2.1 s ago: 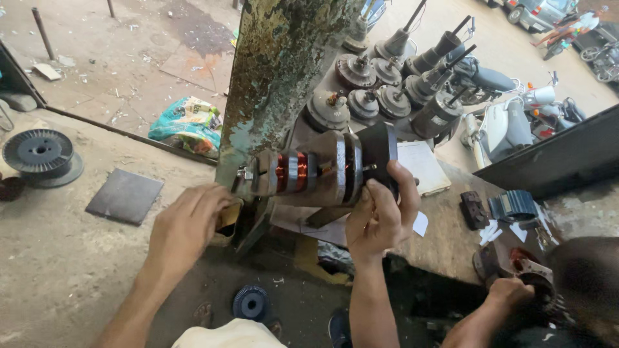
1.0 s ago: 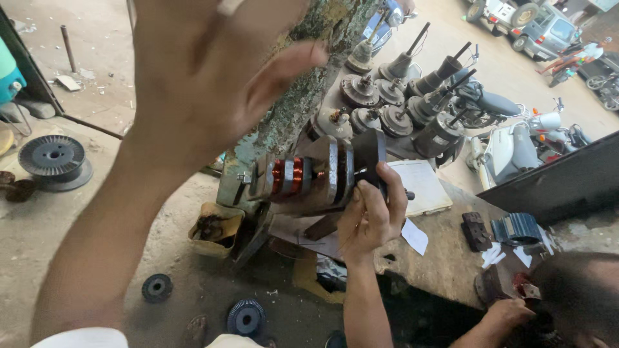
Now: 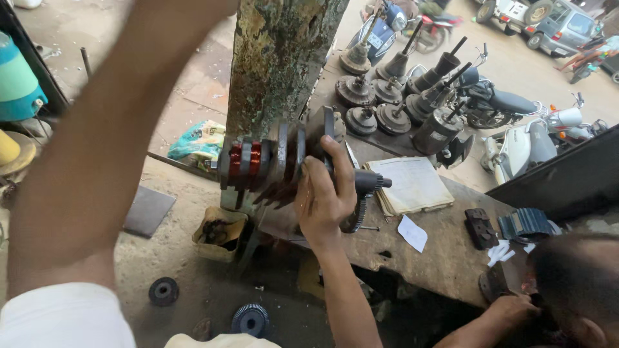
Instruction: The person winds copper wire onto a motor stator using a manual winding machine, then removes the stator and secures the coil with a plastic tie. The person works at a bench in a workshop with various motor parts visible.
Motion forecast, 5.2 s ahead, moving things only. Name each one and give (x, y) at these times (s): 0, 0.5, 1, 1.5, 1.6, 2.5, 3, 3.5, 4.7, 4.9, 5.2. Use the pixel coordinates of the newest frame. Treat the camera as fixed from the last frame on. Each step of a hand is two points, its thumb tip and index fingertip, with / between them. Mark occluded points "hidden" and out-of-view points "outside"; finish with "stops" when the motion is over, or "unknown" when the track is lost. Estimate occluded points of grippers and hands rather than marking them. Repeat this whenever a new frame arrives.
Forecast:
stepped brown coil former: (285, 162) (284, 176) (281, 179) (294, 167) (295, 165) (278, 183) (279, 163) (243, 171) (229, 185) (225, 193) (207, 211)
slotted brown end plate: (225, 162) (221, 163) (218, 172) (218, 173) (218, 173) (217, 174) (217, 167) (179, 173) hidden hidden hidden
copper wire coil: (235, 160) (233, 163) (229, 166) (239, 173) (241, 174) (227, 172) (228, 166) (192, 173) hidden hidden hidden
left hand: (295, 14)/(316, 10) (226, 180)/(233, 150) (228, 214)/(242, 194) (291, 155)/(298, 118) (266, 158)/(260, 99) (203, 207)/(181, 178) (247, 186)/(210, 137) (181, 165)/(197, 165) (292, 213)/(305, 217) (320, 231)/(332, 236) (337, 231)/(345, 238)
right hand: (307, 161)/(312, 155) (294, 192)/(298, 194) (299, 210)/(299, 203) (309, 189)/(313, 181) (311, 185)/(315, 176) (298, 215)/(302, 210) (285, 230)/(287, 225) (297, 277)/(291, 268) (399, 296)/(397, 292) (406, 285)/(399, 288) (379, 235)/(366, 236)

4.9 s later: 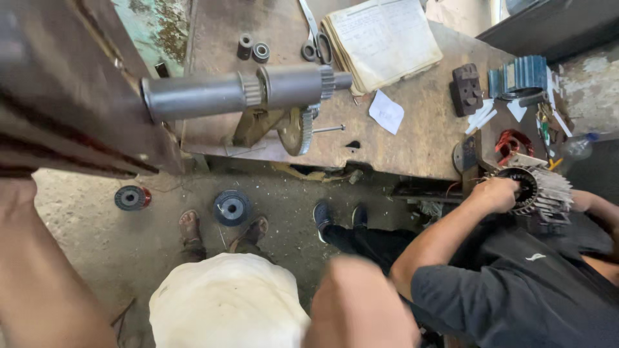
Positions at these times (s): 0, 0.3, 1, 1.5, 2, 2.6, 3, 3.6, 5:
stepped brown coil former: (68, 102) (62, 131) (62, 143) (16, 138) (140, 101) outside outside outside outside
slotted brown end plate: hidden hidden hidden outside (20, 127) outside outside outside outside
winding machine crank handle: (327, 129) (324, 124) (333, 76) (315, 177) (329, 151) stops
copper wire coil: hidden hidden hidden outside (43, 125) hidden hidden hidden outside
left hand: (253, 132)/(269, 138) (282, 124)/(292, 134) (323, 15)/(318, 41) outside outside/(24, 86) outside outside outside (150, 116)/(140, 78)
right hand: (354, 209)/(347, 208) (335, 126)/(319, 128) (379, 150)/(381, 156) (454, 178)/(460, 178) (165, 291)/(163, 269) (44, 230)/outside (27, 232)/outside (20, 232)/outside outside

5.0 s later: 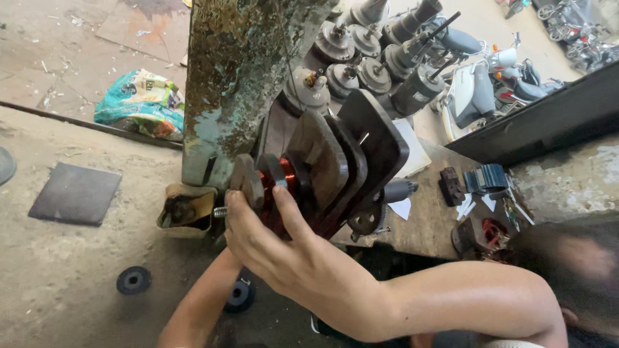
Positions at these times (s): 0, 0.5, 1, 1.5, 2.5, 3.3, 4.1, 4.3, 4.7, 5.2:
stepped brown coil former: (327, 169) (322, 176) (346, 181) (328, 177) (301, 172) (304, 181) (288, 190) (285, 195) (231, 199) (112, 225)
slotted brown end plate: (246, 184) (251, 191) (269, 195) (253, 185) (227, 189) (234, 192) (226, 216) (225, 220) (160, 231) hidden
large metal washer: (230, 201) (223, 218) (235, 230) (223, 189) hidden hidden hidden hidden hidden (276, 214)
copper wire coil: (265, 186) (267, 186) (269, 187) (270, 188) (244, 190) hidden (242, 211) (243, 222) (175, 231) hidden
left hand: (283, 204)/(281, 177) (232, 223)/(223, 169) (256, 240)/(245, 185) (234, 201)/(227, 174) (211, 228)/(205, 169) (191, 213)/(235, 152) (222, 211)/(244, 202) (236, 214)/(253, 202) (227, 204)/(272, 207) (176, 253)/(194, 253)
right hand: (274, 261)/(229, 215) (282, 279)/(232, 237) (296, 289)/(256, 244) (273, 276)/(242, 231) (240, 277)/(218, 238) (236, 298)/(210, 236) (204, 250)/(246, 227) (211, 254)/(339, 227) (222, 257)/(300, 238) (194, 277)/(225, 278)

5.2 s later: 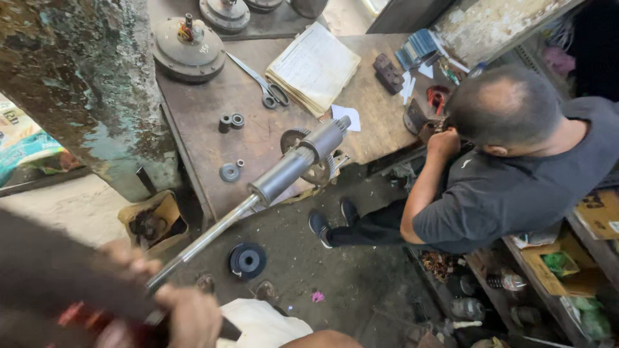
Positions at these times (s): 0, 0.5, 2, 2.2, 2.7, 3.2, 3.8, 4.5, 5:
stepped brown coil former: (68, 290) (63, 340) (371, 309) (357, 304) (341, 303) (363, 296) (341, 319) (328, 299) (318, 286)
slotted brown end plate: hidden hidden (375, 322) (353, 320) (340, 317) (373, 310) (364, 325) (354, 313) (350, 295)
winding machine crank handle: hidden hidden (323, 189) (351, 174) (301, 86) (339, 92) stops
copper wire coil: hidden hidden (360, 315) (343, 310) (328, 308) (359, 305) (362, 302) (345, 295) (340, 274)
left hand: (159, 270)/(179, 256) (186, 329)/(194, 287) (380, 331)/(354, 284) (366, 324)/(342, 279) (353, 309)/(338, 274) (373, 316)/(347, 266) (382, 314)/(354, 277) (277, 281)/(293, 289) outside/(276, 336)
right hand: (187, 285)/(217, 268) outside/(167, 303) (338, 189)/(335, 175) (373, 170)/(363, 163) (340, 97)/(337, 82) (331, 261)/(302, 280) (389, 303)/(324, 260) (383, 306)/(324, 272) (377, 294)/(324, 264)

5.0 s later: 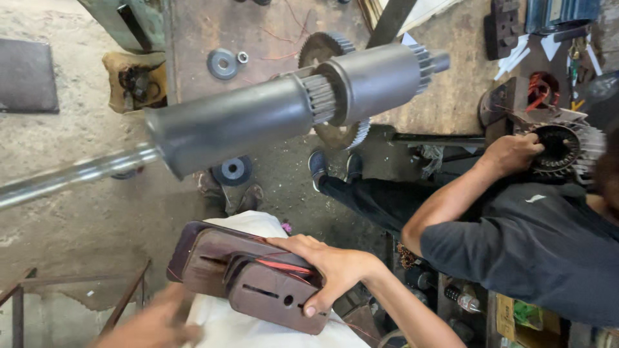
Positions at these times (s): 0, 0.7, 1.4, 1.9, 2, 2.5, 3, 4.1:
stepped brown coil former: (247, 269) (319, 210) (367, 108) (361, 91) (360, 93) (355, 83) (351, 86) (363, 69)
slotted brown end plate: (280, 298) (346, 247) (392, 121) (385, 112) (383, 114) (376, 111) (373, 101) (384, 90)
copper wire coil: (282, 266) (327, 239) (372, 108) (363, 94) (361, 95) (356, 89) (350, 93) (361, 78)
left hand: (195, 324)/(195, 278) (320, 244)/(292, 177) (384, 117)/(335, 82) (387, 95)/(339, 78) (384, 94)/(338, 79) (370, 90)/(331, 68) (331, 103)/(304, 87) (359, 82)/(352, 73)
right hand: (313, 318)/(272, 240) (356, 269)/(345, 216) (401, 135)/(374, 121) (389, 126)/(369, 112) (382, 128)/(366, 114) (379, 122)/(367, 110) (378, 114)/(367, 102) (386, 102)/(384, 79)

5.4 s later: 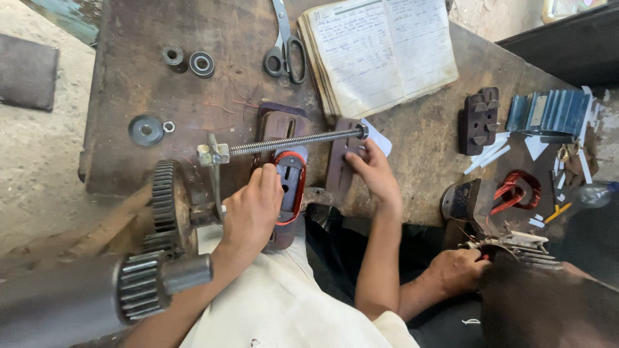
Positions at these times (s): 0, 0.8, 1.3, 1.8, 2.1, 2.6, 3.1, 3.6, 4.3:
slotted brown end plate: (342, 157) (334, 134) stops
left hand: (280, 179)/(269, 179) (277, 181)/(267, 180) (279, 182)/(268, 176) (269, 184)/(263, 170) (270, 180)/(261, 166) (268, 179)/(261, 163) (268, 179)/(261, 164) (282, 177)/(266, 171) (278, 173)/(269, 179)
right hand: (346, 156)/(346, 142) (284, 159)/(284, 141) (292, 164)/(289, 150) (293, 166)/(294, 152) (294, 167)/(286, 149) (291, 171)/(295, 149) (293, 171)/(298, 149) (296, 168)/(301, 143) (302, 175)/(305, 152)

